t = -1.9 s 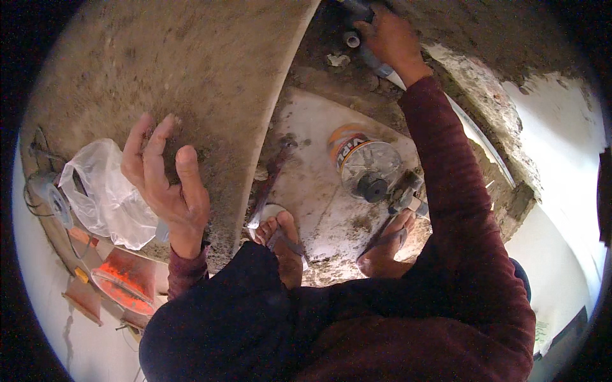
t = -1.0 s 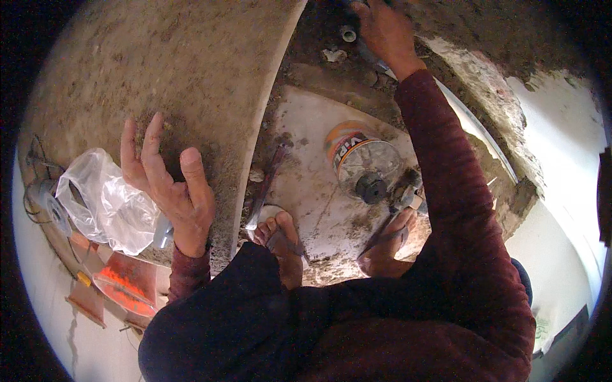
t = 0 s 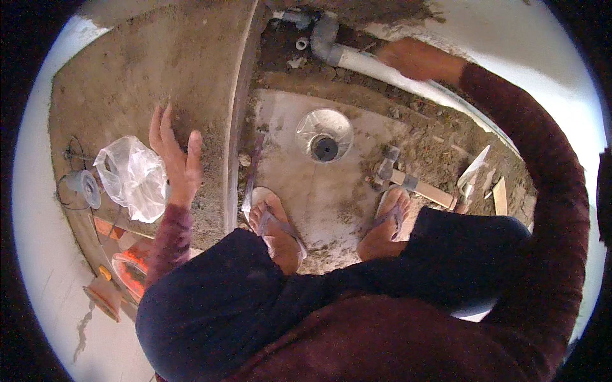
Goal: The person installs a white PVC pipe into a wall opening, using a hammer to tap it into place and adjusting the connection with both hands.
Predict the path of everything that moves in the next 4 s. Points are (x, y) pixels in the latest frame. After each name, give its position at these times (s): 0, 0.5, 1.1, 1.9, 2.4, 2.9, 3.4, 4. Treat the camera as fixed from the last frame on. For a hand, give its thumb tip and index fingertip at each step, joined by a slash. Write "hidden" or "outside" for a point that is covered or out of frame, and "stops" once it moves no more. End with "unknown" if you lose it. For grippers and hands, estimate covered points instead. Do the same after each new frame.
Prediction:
thin grey printed PVC pipe: (453, 95) (414, 78) (411, 77) (412, 79) (415, 78) (419, 77) (408, 76) (416, 81)
left hand: (203, 130)/(178, 105) (280, 122)/(278, 112) (284, 47)/(280, 42) (398, 84)/(399, 66) (421, 87)/(403, 67) (427, 130)/(423, 102) (317, 69)/(303, 55) (309, 109)/(301, 86)
right hand: (392, 63)/(387, 60) (413, 78)/(411, 73) (414, 83)/(410, 79) (416, 87)/(407, 75) (415, 83)/(413, 78) (423, 79)/(420, 79) (410, 77)/(419, 81) (413, 78)/(416, 80)

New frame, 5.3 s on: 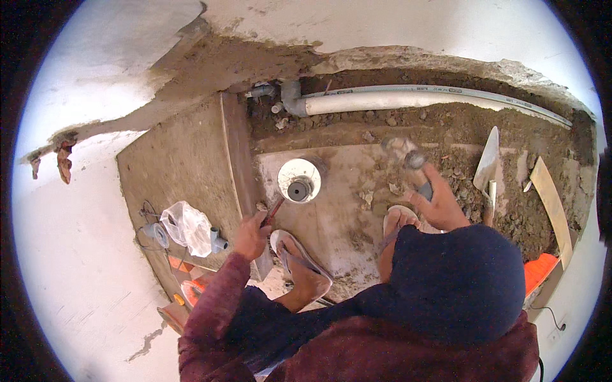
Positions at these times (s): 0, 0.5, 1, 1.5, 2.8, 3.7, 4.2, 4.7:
wooden-handled hammer: (424, 188) (474, 147) (455, 147) (447, 127) (407, 118) (434, 200) (423, 187) (423, 187)
reddish steel chisel: (272, 212) (376, 158) (379, 89) (379, 89) (375, 90) (388, 86) (399, 96) (323, 85)
left hand: (268, 227)/(262, 213) (352, 162)/(368, 143) (372, 93)/(376, 82) (367, 93)/(375, 79) (371, 90)/(369, 81) (395, 86)/(382, 77) (418, 115)/(399, 85) (241, 333)/(246, 310)
right hand: (413, 193)/(420, 163) (470, 140)/(466, 124) (450, 140)/(449, 132) (448, 115)/(444, 109) (405, 105)/(405, 108) (432, 203)/(438, 189) (391, 109)/(382, 85) (310, 91)/(310, 95)

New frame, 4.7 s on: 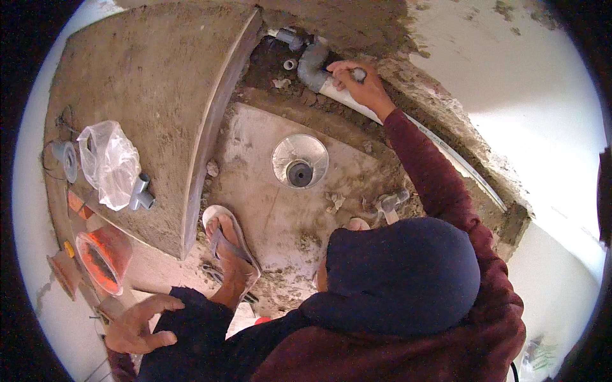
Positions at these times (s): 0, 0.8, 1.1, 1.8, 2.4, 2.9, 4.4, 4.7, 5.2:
reddish steel chisel: (356, 75) (389, 86) (380, 87) (365, 83) (321, 66) (338, 78) (358, 86) (378, 93) (391, 92)
left hand: (180, 344)/(179, 307) (179, 312)/(200, 294) (184, 303)/(200, 286) (180, 299)/(198, 283) (186, 314)/(197, 288) (181, 313)/(212, 301) (181, 299)/(195, 274) (216, 212)/(232, 188) (214, 217)/(229, 203)
right hand: (339, 71)/(334, 74) (371, 77)/(370, 78) (369, 79)/(367, 79) (363, 80)/(370, 91) (317, 63)/(308, 58) (329, 63)/(335, 69) (366, 96)/(366, 90) (398, 107)/(395, 96) (391, 95)/(385, 96)

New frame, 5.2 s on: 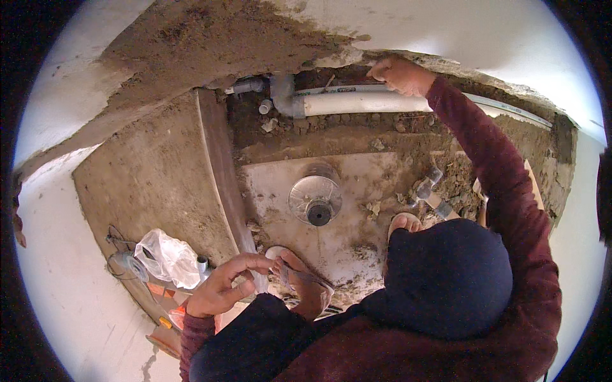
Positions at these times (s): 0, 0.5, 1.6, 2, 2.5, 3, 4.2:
reddish steel chisel: (373, 74) (357, 78) (355, 85) (353, 85) (407, 121) (409, 143) (338, 82)
left hand: (257, 287)/(268, 265) (242, 287)/(252, 268) (273, 214)/(282, 210) (306, 111)/(301, 96) (307, 82)/(292, 85) (297, 84)/(286, 82) (304, 94)/(290, 83)
right hand: (374, 77)/(370, 79) (359, 81)/(351, 82) (373, 86)/(366, 86) (369, 90)/(356, 86) (429, 138)/(416, 126) (428, 156)/(418, 143) (354, 87)/(348, 85)

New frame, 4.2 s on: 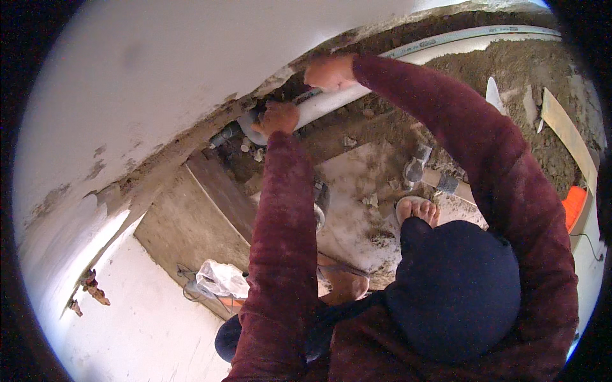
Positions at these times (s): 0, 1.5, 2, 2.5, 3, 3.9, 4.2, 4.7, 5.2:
reddish steel chisel: (302, 88) (302, 95) (309, 85) (406, 72) (395, 190) (283, 98) (284, 92) (293, 89) (276, 99)
left hand: (286, 107)/(271, 101) (288, 107)/(277, 95) (299, 107)/(281, 98) (289, 114)/(273, 103) (347, 65)/(329, 63) (243, 366)/(237, 338) (269, 294)/(270, 265) (274, 284)/(277, 253) (278, 279)/(283, 247)
right hand: (318, 85)/(314, 85) (320, 89)/(318, 91) (329, 81)/(326, 81) (439, 88)/(425, 76) (416, 201)/(395, 187) (287, 108)/(279, 103) (294, 103)/(295, 96) (298, 97)/(293, 93) (281, 108)/(282, 101)

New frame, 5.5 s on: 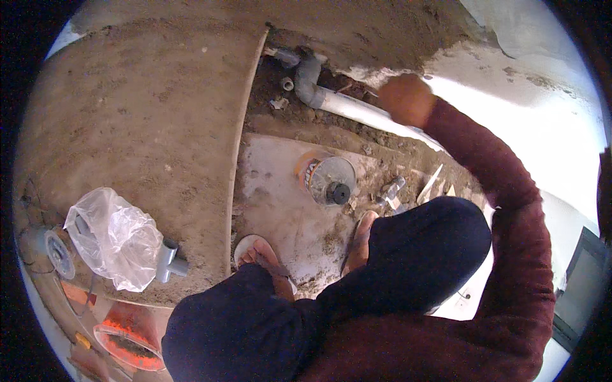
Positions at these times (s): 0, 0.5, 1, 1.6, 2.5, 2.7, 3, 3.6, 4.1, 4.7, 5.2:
reddish steel chisel: (372, 93) (367, 92) (362, 97) (397, 207) (348, 215) (349, 217) (347, 219) (353, 227) stops
thin grey printed PVC pipe: (443, 136) (443, 136) (443, 136) (443, 136) (443, 136) (443, 136) (443, 136) (389, 115) (386, 114) (395, 113) (388, 110)
left hand: (282, 252)/(272, 213) (279, 266)/(264, 226) (429, 256)/(406, 173) (317, 75)/(304, 77) (304, 82)/(302, 84) (316, 84)/(318, 83) (319, 143)/(310, 141) (274, 92)/(248, 69) (296, 101)/(282, 78) (370, 118)/(344, 92) (369, 119)/(348, 95)
right hand: (396, 108)/(394, 103) (383, 101)/(375, 94) (371, 110)/(366, 103) (408, 218)/(402, 210) (364, 225)/(358, 218) (364, 228)/(354, 217) (365, 230)/(359, 224) (380, 115)/(380, 114) (380, 115)/(384, 120) (386, 114)/(389, 120) (387, 112)/(389, 121)

